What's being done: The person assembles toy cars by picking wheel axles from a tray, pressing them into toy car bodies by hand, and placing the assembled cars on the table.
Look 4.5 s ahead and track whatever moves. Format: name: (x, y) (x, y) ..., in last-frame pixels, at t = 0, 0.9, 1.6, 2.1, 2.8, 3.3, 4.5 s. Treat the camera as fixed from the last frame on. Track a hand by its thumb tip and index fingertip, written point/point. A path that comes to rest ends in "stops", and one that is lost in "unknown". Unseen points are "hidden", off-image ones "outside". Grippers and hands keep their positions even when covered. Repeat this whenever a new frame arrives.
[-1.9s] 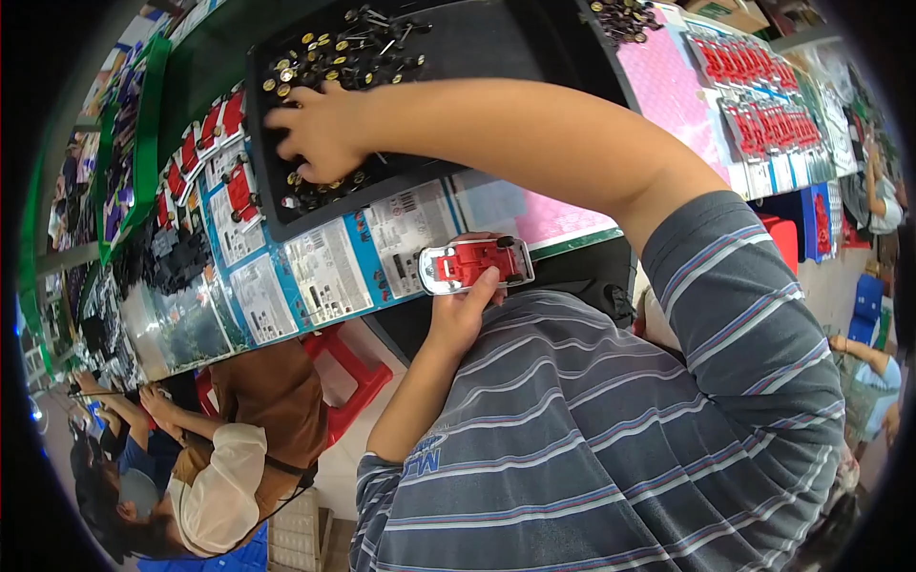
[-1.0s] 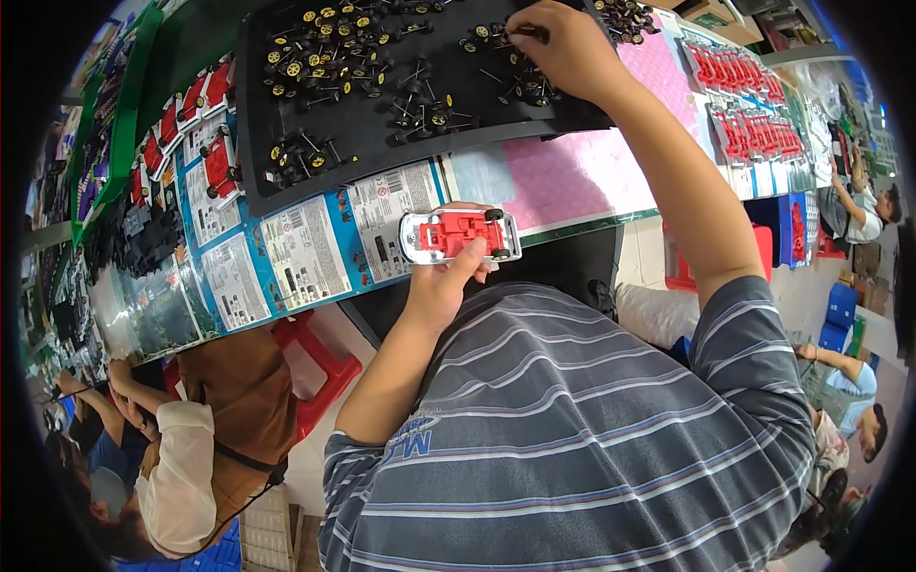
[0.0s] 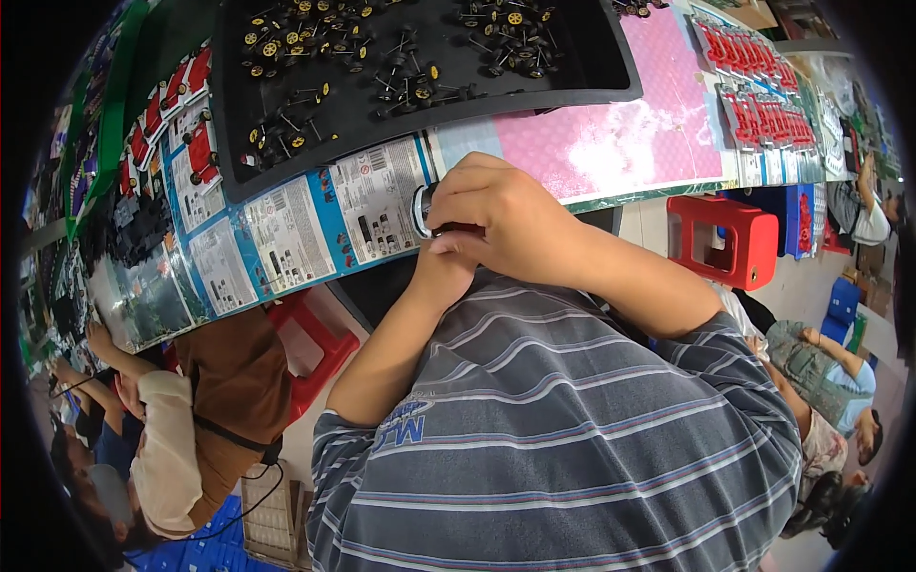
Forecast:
red and white toy car: (455, 214) (319, 250) (195, 157) stops
red and white toy car: hidden hidden hidden (733, 117) (503, 207) (456, 231) (433, 220)
thin axle with black and yellow wheels: (435, 212) (289, 238) hidden hidden hidden hidden hidden
thick axle with black wheels: hidden hidden hidden hidden hidden (638, 27) (505, 137)
left hand: (484, 235)/(484, 211) (304, 248)/(303, 223) (188, 147)/(191, 146) (190, 219)/(178, 216) (506, 221)/(507, 148) (461, 234)/(465, 195) (445, 220)/(452, 190)
right hand: (450, 249)/(438, 222) (577, 148)/(581, 134) (644, 137)/(647, 131) (732, 140)/(746, 137) (660, 142)/(665, 121) (629, 31)/(638, 29) (515, 134)/(524, 113)

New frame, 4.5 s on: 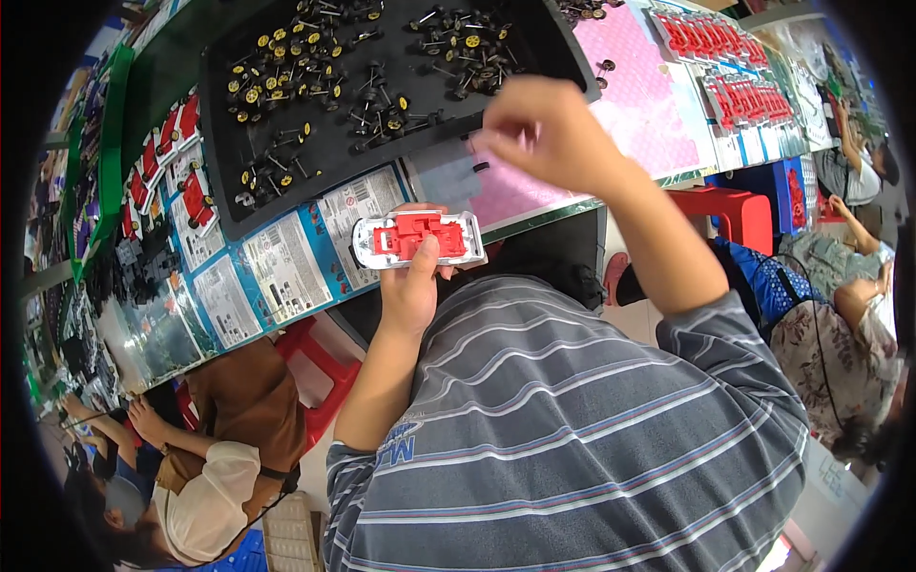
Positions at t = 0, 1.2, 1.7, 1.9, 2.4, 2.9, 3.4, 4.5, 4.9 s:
red and white toy car: (418, 239) (422, 231) (413, 245) (421, 234) (452, 234) (429, 236) (274, 270) (188, 186) (188, 186)
thick axle with black wheels: (477, 154) (461, 225) (451, 238) (458, 229) (462, 238) (465, 248) (300, 280) hidden hidden
thin axle with black and yellow wheels: hidden hidden (491, 47) (506, 42) (420, 229) (394, 218) (245, 257) hidden hidden
thick axle with black wheels: (604, 73) (604, 73) (604, 73) (604, 73) (604, 73) (604, 73) (604, 73) (667, 87) (743, 131)
left hand: (428, 238)/(434, 209) (434, 227)/(433, 202) (428, 242)/(430, 216) (438, 235)/(438, 205) (480, 248)/(476, 227) (436, 242)/(438, 220) (258, 265)/(258, 246) (179, 218)/(172, 225) (241, 252)/(239, 248)
right hand: (486, 150)/(492, 129) (494, 158)/(499, 129) (504, 37)/(505, 28) (524, 37)/(528, 30) (421, 224)/(431, 199) (465, 195)/(459, 168) (609, 128)/(609, 125) (631, 96)/(648, 85) (720, 124)/(743, 124)

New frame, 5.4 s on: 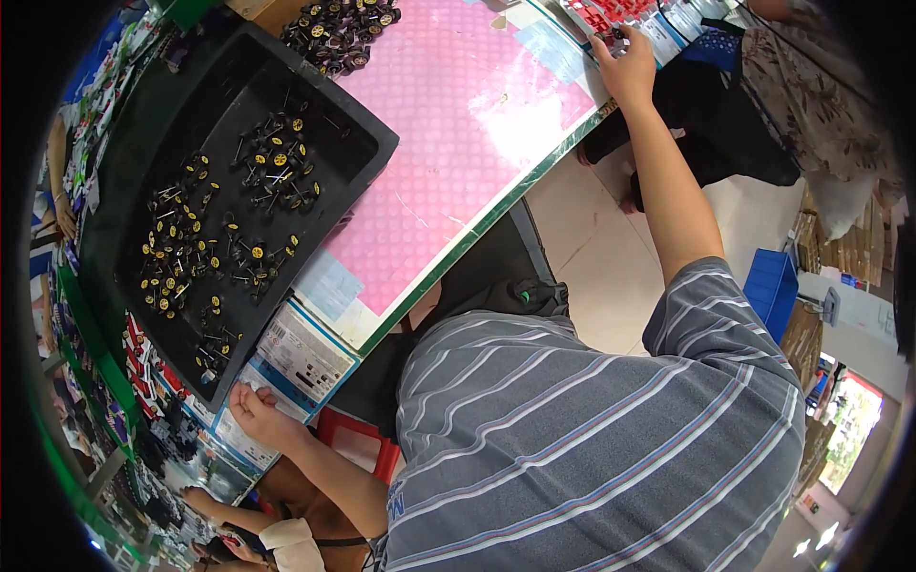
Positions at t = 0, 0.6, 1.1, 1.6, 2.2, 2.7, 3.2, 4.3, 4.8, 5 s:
red and white toy car: (594, 21) (586, 32) (387, 302) (345, 334) (348, 317) (337, 343) (224, 428) (169, 404) stops
red and white toy car: hidden hidden hidden hidden hidden hidden hidden (585, 7) (463, 22) (301, 301)
thick axle with black wheels: (615, 43) (603, 56) (404, 317) (358, 339) hidden hidden hidden hidden hidden hidden
thin axle with black and yellow wheels: hidden hidden hidden (282, 123) (333, 316) (327, 333) (209, 424) hidden hidden hidden
left hand: (243, 390)/(240, 381) (298, 353)/(293, 347) (412, 301)/(389, 255) (362, 329)/(345, 290) (387, 320)/(371, 287) (375, 333)/(360, 307) (220, 431)/(221, 417) (200, 429)/(194, 434) (317, 334)/(295, 309) (303, 308)/(317, 231)
right hand: (593, 39)/(624, 27) (589, 57)/(613, 48) (442, 337)/(420, 274) (306, 122)/(302, 121) (358, 341)/(337, 318) (344, 333)/(320, 298) (397, 206)/(394, 200) (534, 29)/(540, 7) (490, 71)/(500, 61) (446, 226)/(412, 233)

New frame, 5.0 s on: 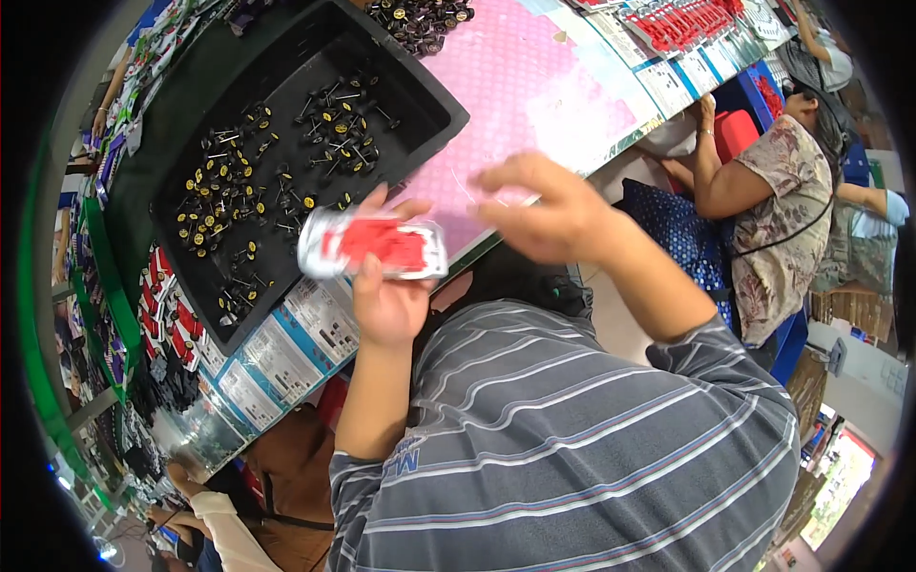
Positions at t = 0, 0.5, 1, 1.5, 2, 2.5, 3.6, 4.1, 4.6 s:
red and white toy car: (372, 246) (327, 328) (353, 319) (378, 286) (374, 304) (354, 312) (378, 320) stops
thick axle with black wheels: hidden (494, 3) (537, 43) (435, 260) (410, 288) (393, 289) (423, 319) (421, 325) (421, 327)
left hand: (365, 257)/(382, 193) (333, 323)/(348, 269) (356, 314)/(365, 269) (396, 283)/(393, 251) (398, 299)/(391, 263) (371, 303)/(370, 267) (407, 315)/(405, 288) (404, 322)/(406, 291) (400, 325)/(406, 290)
right hand: (505, 210)/(481, 208) (498, 11)/outside (521, 50)/(531, 35) (445, 292)/(440, 242) (422, 318)/(392, 272) (376, 176)/(369, 147) (361, 301)/(363, 284) stops

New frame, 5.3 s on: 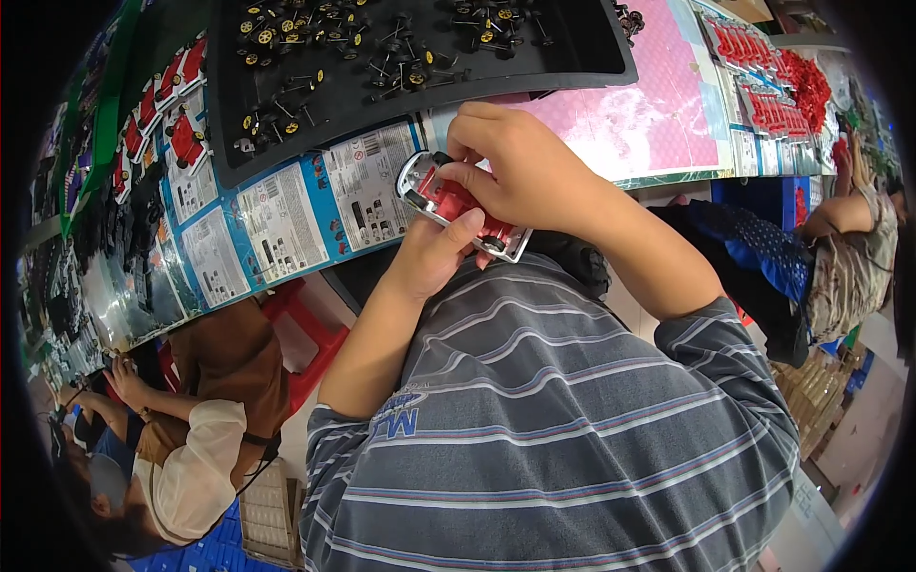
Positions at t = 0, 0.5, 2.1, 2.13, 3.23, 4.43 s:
red and white toy car: (462, 209) (451, 201) (182, 211) (178, 204) (168, 168) (168, 168)
thick axle with black wheels: (497, 236) (487, 223) (205, 219) (201, 214) hidden hidden
thin axle with black and yellow wheels: (428, 180) (415, 178) (165, 206) (160, 199) hidden hidden
thick axle with black wheels: hidden hidden hidden hidden (623, 28) (762, 127)
left hand: (476, 209)/(493, 184) (467, 208)/(478, 182) (175, 212)/(182, 208) (172, 203)/(179, 201) (248, 204)/(249, 206) (244, 200)/(241, 212)
right hand: (454, 173)/(468, 158) (466, 176)/(473, 152) (529, 130)/(528, 121) (530, 130)/(529, 121) (613, 39)/(631, 15) (753, 122)/(773, 120)

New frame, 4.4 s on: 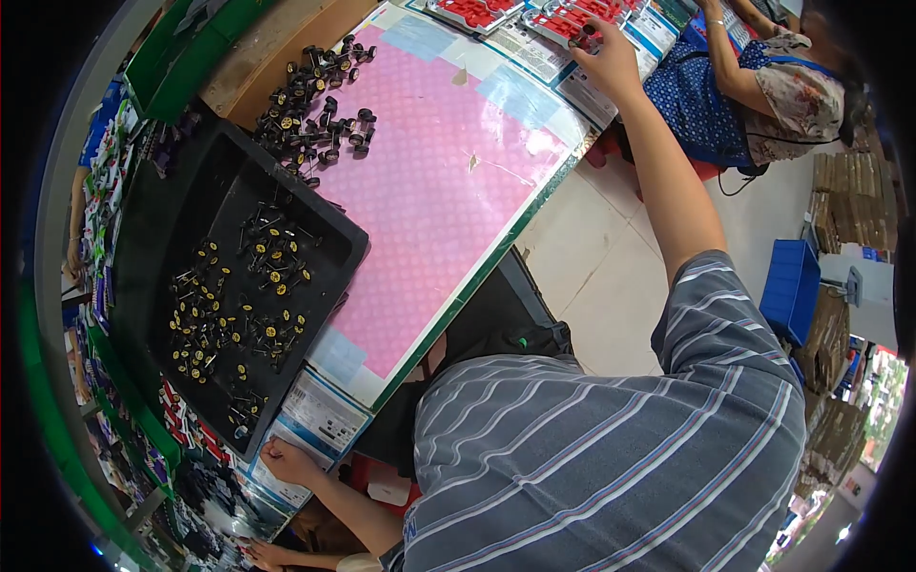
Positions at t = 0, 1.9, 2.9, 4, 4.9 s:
red and white toy car: (558, 29) (557, 31) (349, 395) (358, 395) (338, 425)
thick axle with black wheels: (587, 40) (582, 43) (375, 377) hidden (363, 420)
thin axle with black and yellow wheels: hidden hidden hidden (330, 413) (314, 425)
left hand: (271, 440)/(275, 446) (274, 440)/(275, 443) (342, 401)/(349, 355) (386, 397)/(372, 375) (332, 427)/(328, 408)
right hand: (574, 47)/(590, 21) (562, 51)/(581, 29) (400, 411)/(338, 354) (357, 425)/(336, 405) (379, 312)/(371, 304)

